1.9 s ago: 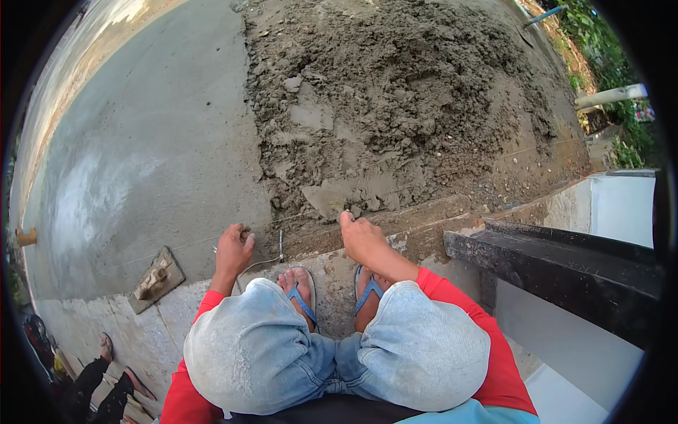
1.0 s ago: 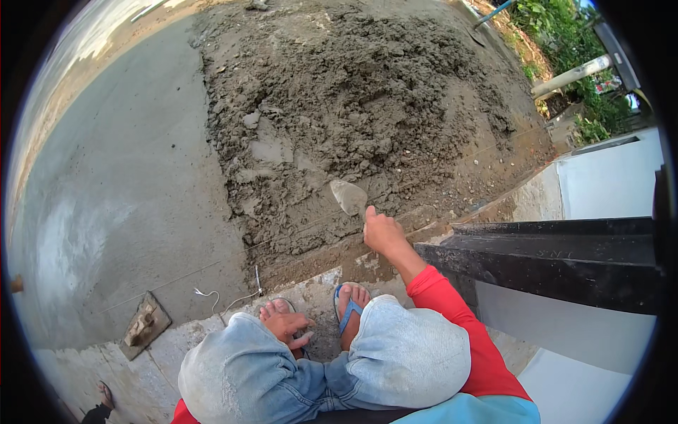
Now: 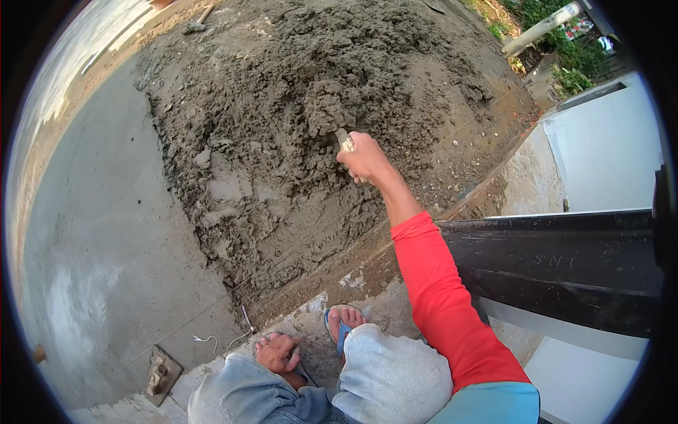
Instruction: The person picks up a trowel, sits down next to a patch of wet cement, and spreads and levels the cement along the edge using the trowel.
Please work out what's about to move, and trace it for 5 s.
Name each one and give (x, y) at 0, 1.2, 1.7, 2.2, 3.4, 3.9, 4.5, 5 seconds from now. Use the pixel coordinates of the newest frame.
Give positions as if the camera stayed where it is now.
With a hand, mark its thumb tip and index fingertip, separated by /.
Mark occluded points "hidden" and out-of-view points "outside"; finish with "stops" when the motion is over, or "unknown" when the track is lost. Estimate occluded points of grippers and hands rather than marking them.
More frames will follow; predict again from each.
pointed metal trowel: (334, 123) (360, 206) (288, 252) (391, 188) (308, 226) (278, 219) (308, 164) (242, 200)
left hand: (296, 356)/(297, 341) (295, 352)/(298, 338) (292, 350)/(296, 338) (295, 353)/(298, 340) (295, 352)/(298, 338) (294, 355)/(297, 342) (300, 354)/(301, 340) (309, 358)/(309, 343)
right hand: (340, 157)/(347, 154) (373, 228)/(387, 220) (319, 281)/(323, 269) (381, 208)/(382, 213) (339, 247)/(339, 241) (315, 244)/(321, 227) (308, 183)/(317, 177) (286, 229)/(285, 214)

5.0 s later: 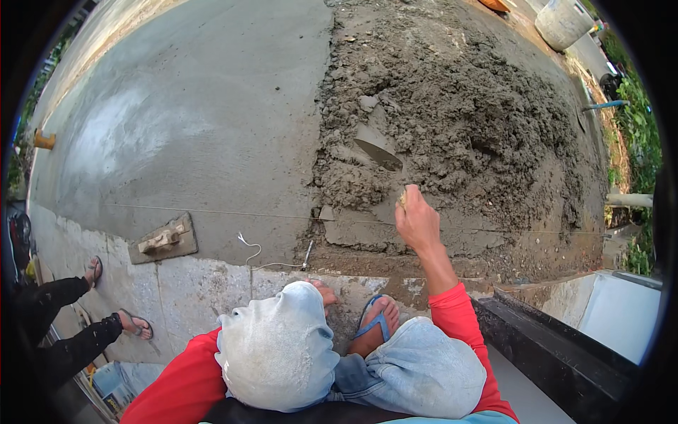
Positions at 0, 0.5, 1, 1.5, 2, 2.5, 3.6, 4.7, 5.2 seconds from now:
pointed metal trowel: (383, 158) (360, 139) (337, 208) (347, 180) (382, 177) (353, 190) (325, 238) (409, 163) (419, 147)
right hand: (402, 207)/(409, 196) (377, 153)/(390, 149) (355, 217)/(374, 221) (361, 190)/(383, 206) (396, 190)/(410, 210) (368, 210)/(386, 214) (350, 253)/(362, 243) (416, 182)/(428, 179) (426, 174)/(438, 175)

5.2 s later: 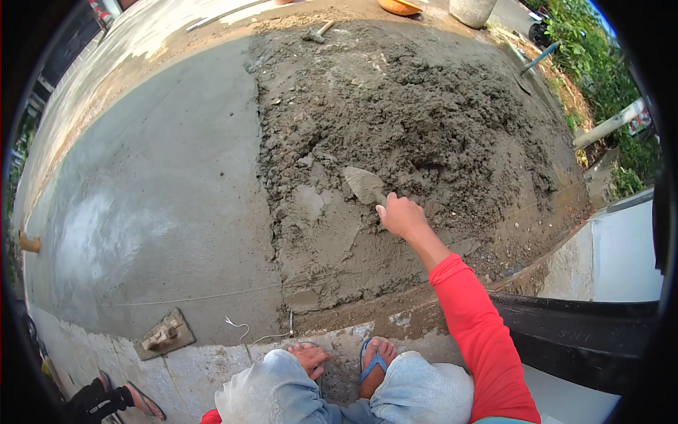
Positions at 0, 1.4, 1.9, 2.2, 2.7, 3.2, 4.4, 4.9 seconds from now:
pointed metal trowel: (368, 188) (363, 132) (399, 144) (369, 160) (403, 114) (330, 148) (307, 146) (284, 154)
right hand: (382, 211)/(395, 208) (387, 167)/(395, 159) (398, 171)/(404, 162) (379, 181)/(384, 175) (403, 136)/(415, 127) (346, 155)/(349, 144) (320, 150)/(332, 165) (306, 167)/(308, 153)

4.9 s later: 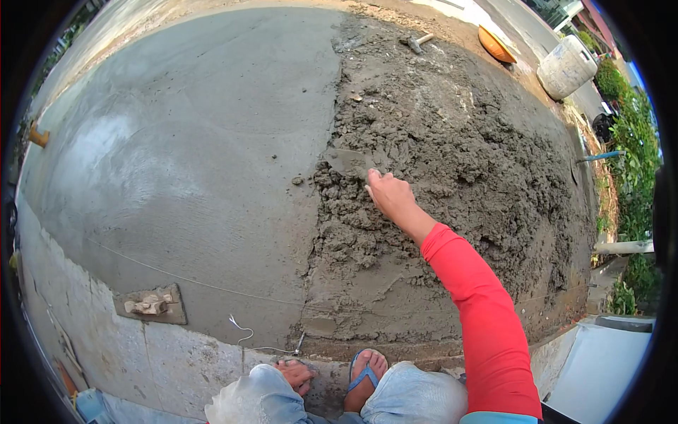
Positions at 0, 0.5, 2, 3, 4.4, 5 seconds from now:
pointed metal trowel: (354, 164) (362, 176) (386, 170) (363, 127) (431, 218) (352, 275)
right hand: (371, 189)/(378, 174) (377, 184)/(393, 198) (402, 192)/(409, 186) (373, 144)/(383, 139) (439, 228)/(442, 248) (369, 296)/(387, 293)

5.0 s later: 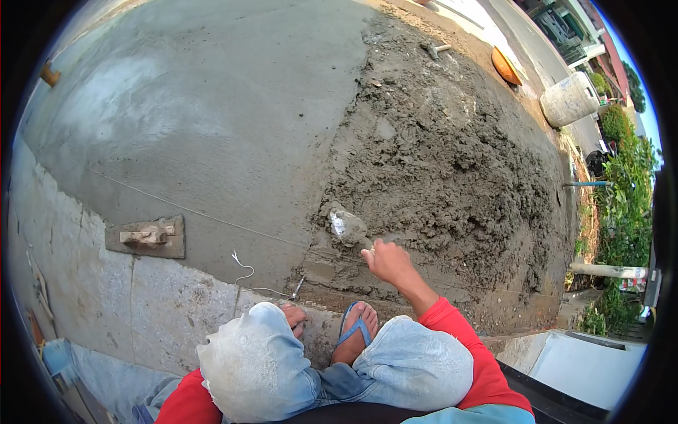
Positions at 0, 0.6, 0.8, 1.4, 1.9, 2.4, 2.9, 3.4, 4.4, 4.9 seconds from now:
pointed metal trowel: (350, 228) (347, 207) (347, 239) (366, 130) (380, 183) (389, 145) (467, 201) (436, 237) (450, 265) (457, 274)
left hand: (298, 329)/(303, 320) (302, 334)/(303, 325) (294, 344)/(295, 336) (303, 332)/(305, 325) (301, 339)/(306, 327) (298, 336)/(304, 322) (289, 330)/(297, 320) (289, 330)/(297, 322) (287, 322)/(292, 316) (294, 319)/(299, 314)
right hand: (363, 248)/(378, 250) (360, 222)/(379, 236) (366, 254)/(383, 251) (379, 141)/(393, 144) (388, 194)/(400, 187) (401, 153)/(416, 170) (479, 219)/(486, 226) (446, 263)/(450, 266) (450, 284)/(454, 282) (453, 292)/(454, 302)

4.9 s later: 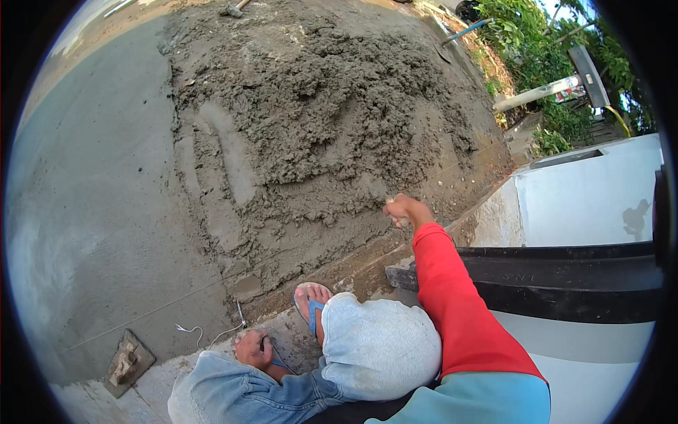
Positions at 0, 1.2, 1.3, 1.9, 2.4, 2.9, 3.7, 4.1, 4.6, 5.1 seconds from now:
pointed metal trowel: (376, 191) (280, 270) (312, 240) (263, 248) (407, 143) (361, 148) (396, 183) (330, 251) (336, 240) (351, 241)
left hand: (266, 337)/(266, 330) (263, 344)/(263, 337) (265, 342)/(265, 335) (263, 343)/(263, 336) (262, 347)/(261, 339) (271, 350)/(273, 344) (264, 356)/(263, 348) (268, 348)/(267, 341) (262, 349)/(265, 342) (267, 350)/(272, 343)
right hand: (385, 210)/(393, 217) (317, 286)/(319, 269) (339, 266)/(339, 251) (302, 269)/(300, 256) (400, 169)/(412, 165) (357, 172)/(361, 169) (403, 214)/(414, 211) (342, 267)/(354, 268) (347, 260)/(356, 268) (354, 266)/(364, 270)

